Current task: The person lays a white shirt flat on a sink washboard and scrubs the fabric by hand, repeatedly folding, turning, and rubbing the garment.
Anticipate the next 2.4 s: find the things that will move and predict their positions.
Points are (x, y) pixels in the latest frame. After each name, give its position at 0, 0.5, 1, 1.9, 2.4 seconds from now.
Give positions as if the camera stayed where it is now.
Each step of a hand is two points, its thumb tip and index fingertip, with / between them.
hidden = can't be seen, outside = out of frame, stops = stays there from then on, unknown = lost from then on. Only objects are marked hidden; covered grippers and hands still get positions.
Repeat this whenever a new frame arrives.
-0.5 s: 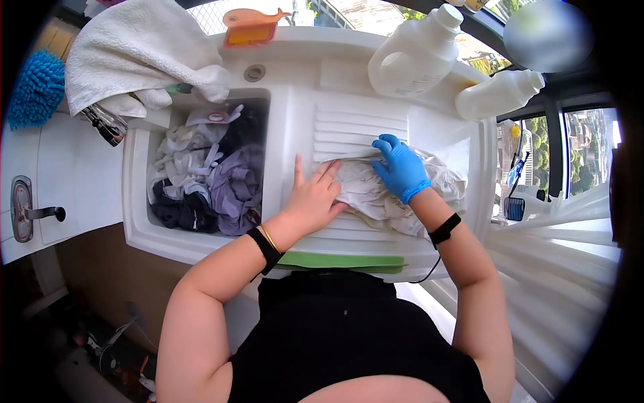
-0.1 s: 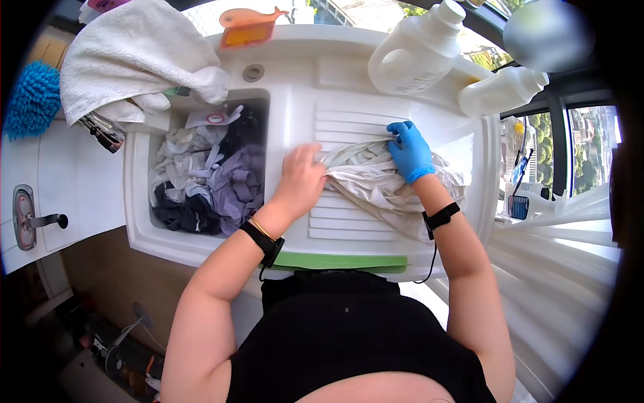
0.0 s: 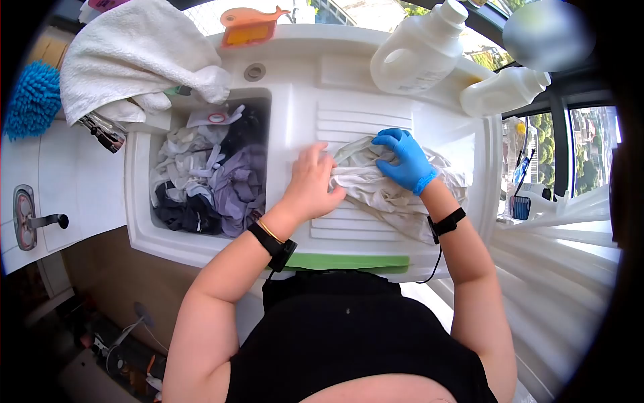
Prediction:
left hand: (337, 182)/(333, 163) (343, 153)/(343, 148) (340, 159)/(322, 149) (332, 147)/(326, 141) (342, 172)/(344, 160)
right hand: (379, 162)/(376, 141) (364, 142)/(371, 140) (373, 158)/(378, 145) (378, 140)/(376, 137) (375, 167)/(376, 154)

